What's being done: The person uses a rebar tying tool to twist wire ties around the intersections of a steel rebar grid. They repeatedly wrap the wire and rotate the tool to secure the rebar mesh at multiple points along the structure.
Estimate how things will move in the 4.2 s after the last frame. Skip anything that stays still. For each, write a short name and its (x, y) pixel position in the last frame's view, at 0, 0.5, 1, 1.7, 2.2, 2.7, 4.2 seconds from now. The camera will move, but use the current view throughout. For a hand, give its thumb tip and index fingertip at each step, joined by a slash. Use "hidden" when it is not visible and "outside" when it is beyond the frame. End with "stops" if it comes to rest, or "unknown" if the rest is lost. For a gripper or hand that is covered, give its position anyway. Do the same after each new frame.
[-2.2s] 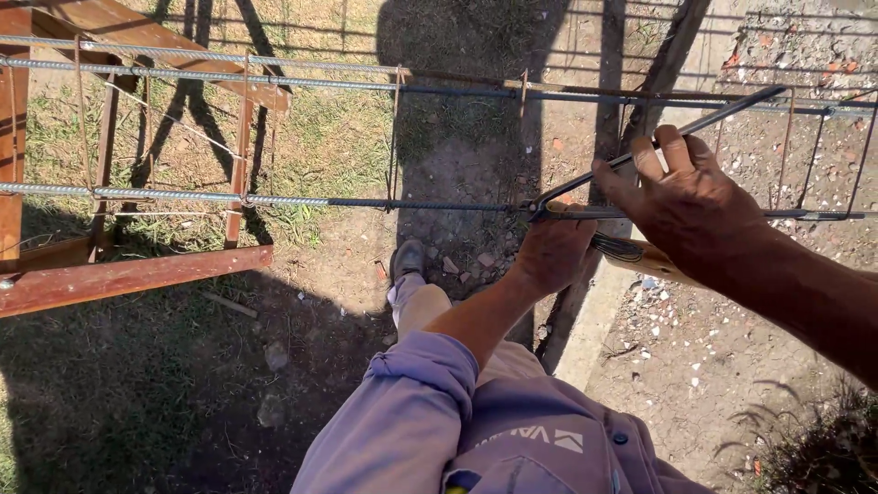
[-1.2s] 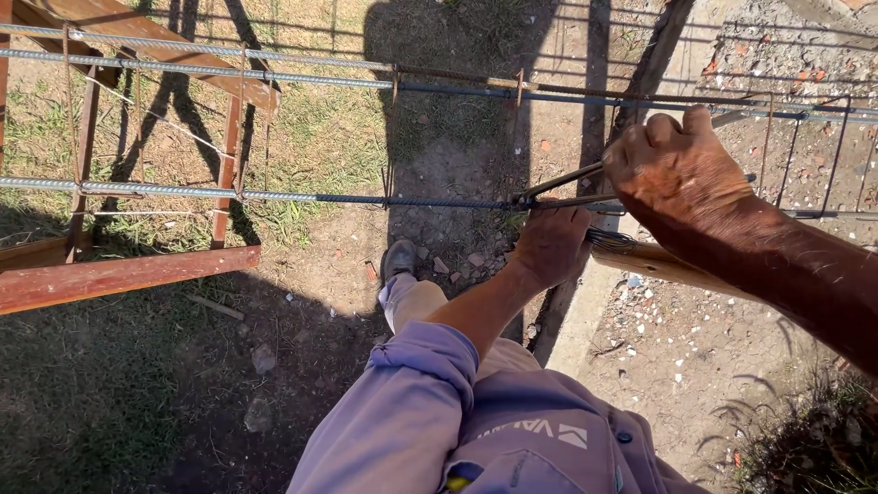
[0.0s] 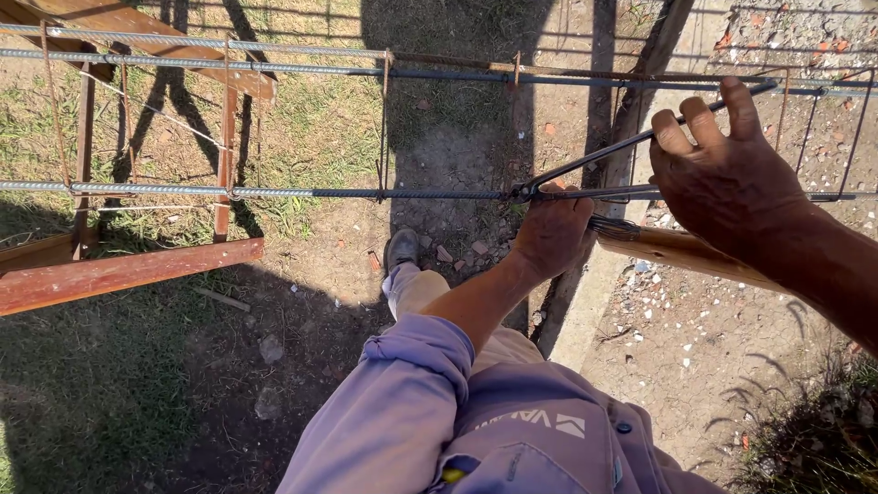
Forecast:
long steel tying pliers: (617, 167) (616, 172) (613, 172) (604, 164) (601, 170) (606, 179) (638, 213)
bundle of dark tie wire: (606, 226) (605, 227) (606, 223) (606, 221) (606, 222) (604, 250) (615, 204)
left hand: (589, 232)/(582, 214) (590, 229)/(583, 214) (588, 226)/(584, 211) (590, 225)/(586, 212) (588, 224)/(585, 212) (586, 249)/(582, 232) (580, 231)/(591, 219)
right hand: (666, 161)/(664, 150) (669, 169)/(670, 150) (668, 166)/(669, 156) (666, 150)/(643, 120) (656, 158)/(647, 158) (681, 166)/(687, 185) (687, 218)/(675, 188)

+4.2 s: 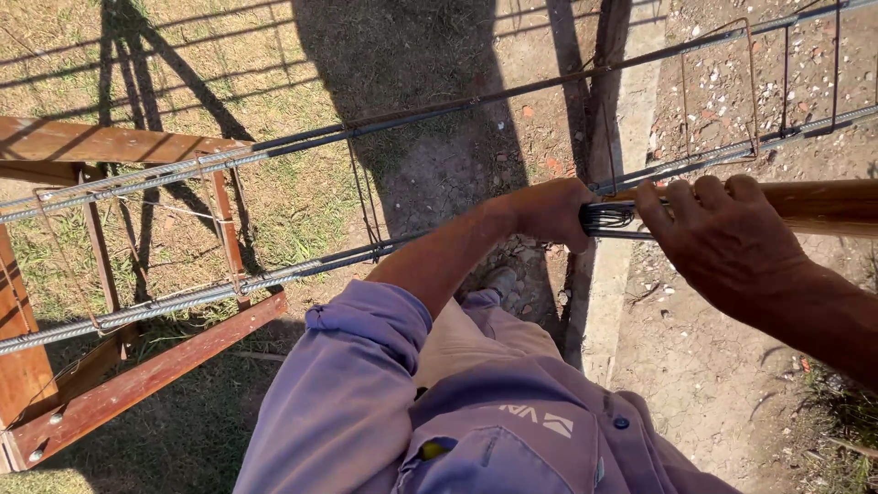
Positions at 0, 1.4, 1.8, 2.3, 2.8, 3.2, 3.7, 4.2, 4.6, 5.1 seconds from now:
long steel tying pliers: (624, 224) (621, 234) (629, 209) (634, 237) (626, 213) (601, 299) (606, 387) (667, 359) (707, 397) (698, 376)
bundle of dark tie wire: (601, 215) (614, 217) (619, 205) (612, 250) (606, 210) (584, 285) (597, 378) (642, 325) (671, 387) (726, 252)
left hand: (574, 249)/(581, 234) (618, 227)/(618, 206) (609, 231)/(621, 211) (587, 239)/(610, 224) (589, 253)/(596, 233) (558, 285)/(582, 263) (597, 354)/(618, 357) (633, 292)/(641, 300) (639, 380)/(626, 370) (734, 267)/(703, 277)
right hand: (672, 223)/(653, 197) (671, 249)/(660, 219) (673, 193)/(678, 190) (704, 276)/(714, 276) (689, 199)/(690, 199) (619, 342)/(649, 383) (636, 431)/(615, 434) (717, 426)/(673, 408) (743, 440)/(720, 442) (750, 414)/(729, 416)

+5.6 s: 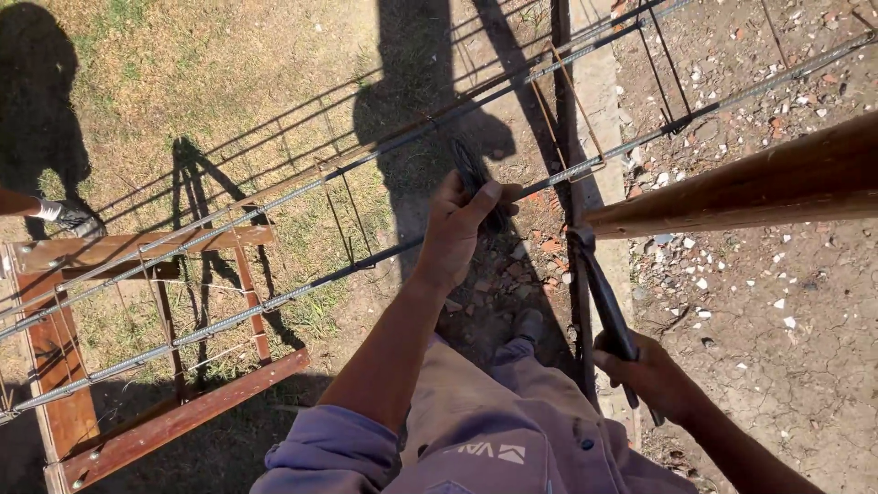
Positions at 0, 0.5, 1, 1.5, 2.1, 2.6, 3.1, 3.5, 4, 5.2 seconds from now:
long steel tying pliers: (608, 309) (589, 264) (622, 268) (567, 287) (568, 284) (579, 294) (499, 310) (511, 283) (499, 263) (539, 270)
bundle of dark tie wire: (471, 178) (466, 218) (461, 228) (491, 247) (466, 330) (416, 372) hidden hidden hidden hidden
left hand: (493, 185)/(492, 171) (486, 224)/(488, 223) (466, 220)/(476, 222) (504, 246)/(507, 242) (457, 276)/(468, 288) (464, 320)/(440, 359) (452, 351)/(460, 369) (385, 361)/(399, 361) (416, 314)/(429, 312) (471, 231)/(473, 226)
right hand: (599, 353)/(600, 358) (585, 313)/(570, 272) (604, 327)/(595, 285) (538, 312)/(530, 308) (557, 317)/(555, 315) (581, 312)/(591, 313) (516, 322)/(518, 313) (516, 306)/(520, 297) (498, 285)/(510, 279) (528, 273)/(519, 268)

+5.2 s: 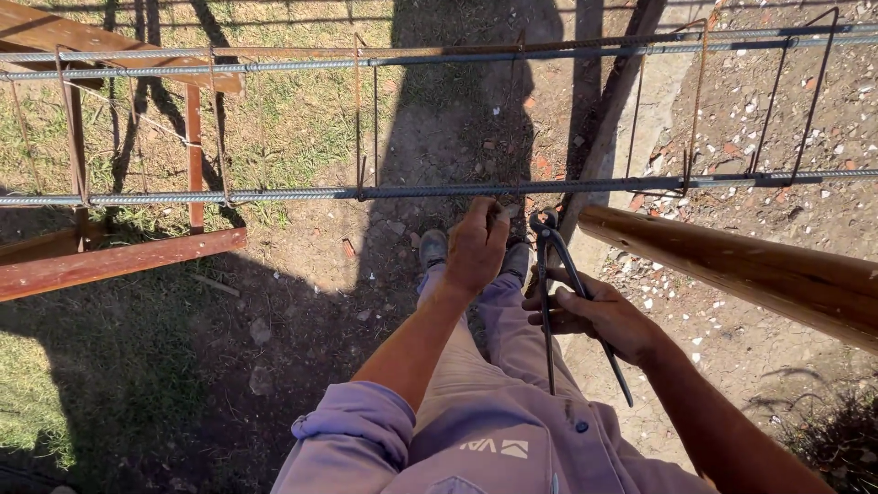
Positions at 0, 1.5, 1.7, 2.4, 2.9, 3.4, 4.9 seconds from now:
long steel tying pliers: (565, 288) (592, 167) (586, 166) (559, 110) (527, 185) (537, 204) (559, 188)
left hand: (501, 210)/(502, 203) (511, 200)/(504, 175) (479, 206)/(477, 194) (522, 199)/(511, 171) (515, 202)/(506, 187) (515, 198)/(502, 187) (527, 194)/(504, 175)
right hand: (556, 290)/(540, 273) (559, 164)/(565, 170) (554, 163)/(560, 168) (530, 115)/(551, 131) (527, 214)/(547, 225) (534, 218)/(555, 217) (539, 184)/(538, 183)

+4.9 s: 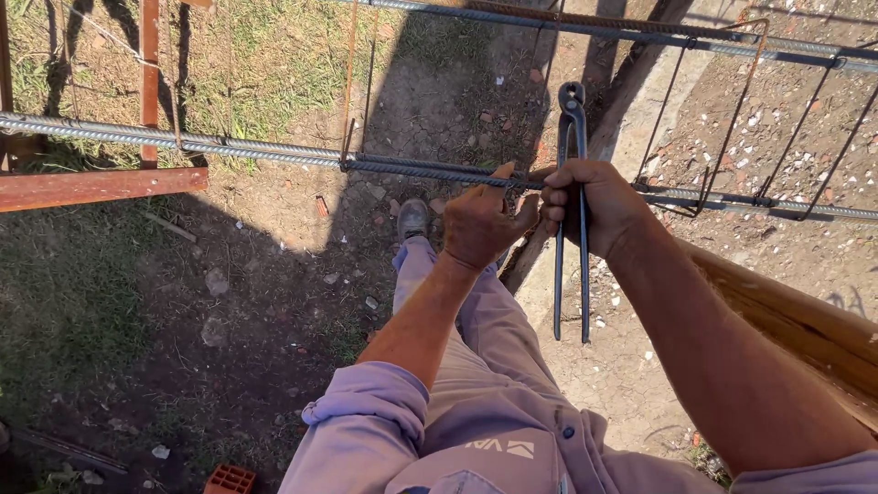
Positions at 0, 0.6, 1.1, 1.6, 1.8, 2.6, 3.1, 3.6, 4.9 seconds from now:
long steel tying pliers: (572, 192) (564, 188) (564, 198) (564, 204) (567, 204) (554, 216) (507, 229) (625, 234) (519, 160)
bundle of dark tie wire: hidden hidden hidden hidden hidden (500, 210) (680, 209) (694, 214) (631, 262)
left hand: (534, 192)/(512, 166) (527, 190)/(517, 172) (521, 193)/(512, 174) (518, 199)/(499, 206) (519, 197)/(500, 211) (519, 170)/(542, 183) (736, 199)/(635, 183) (710, 247)/(633, 183) (411, 217)/(430, 232)
right hand: (551, 185)/(549, 183) (547, 177)/(536, 169) (542, 187)/(551, 191) (536, 187)/(537, 172) (530, 201)/(531, 183) (527, 232)/(530, 204) (495, 241)/(520, 189) (538, 201)/(524, 202) (521, 187)/(534, 179)

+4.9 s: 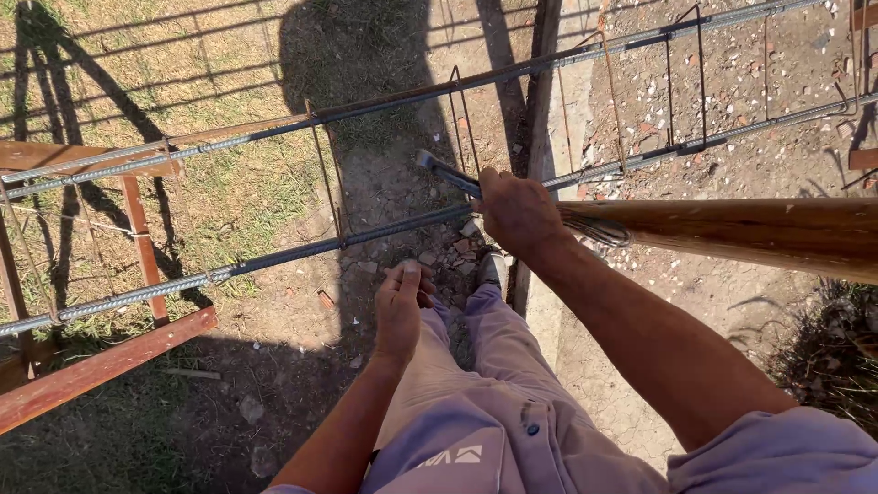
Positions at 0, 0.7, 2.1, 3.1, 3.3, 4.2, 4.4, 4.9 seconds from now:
long steel tying pliers: (473, 187) (570, 172) (578, 187) (563, 261) (540, 279) (534, 307) (545, 298) (558, 280)
bundle of dark tie wire: (590, 226) (548, 264) (528, 281) (469, 296) (481, 308) (561, 316) (559, 304) (578, 283)
left hand: (409, 263)/(428, 270) (513, 216)/(520, 214) (511, 226)/(516, 222) (458, 235)/(496, 235) (474, 235)/(480, 228) (557, 304)/(553, 298) (547, 296)/(554, 290) (569, 276)/(575, 271)
right hand: (483, 206)/(490, 196) (544, 152)/(548, 159) (579, 198)/(589, 197) (596, 314)/(616, 319) (555, 339)/(561, 342) (546, 362)/(537, 373) (559, 353)/(569, 352) (587, 336)/(602, 329)

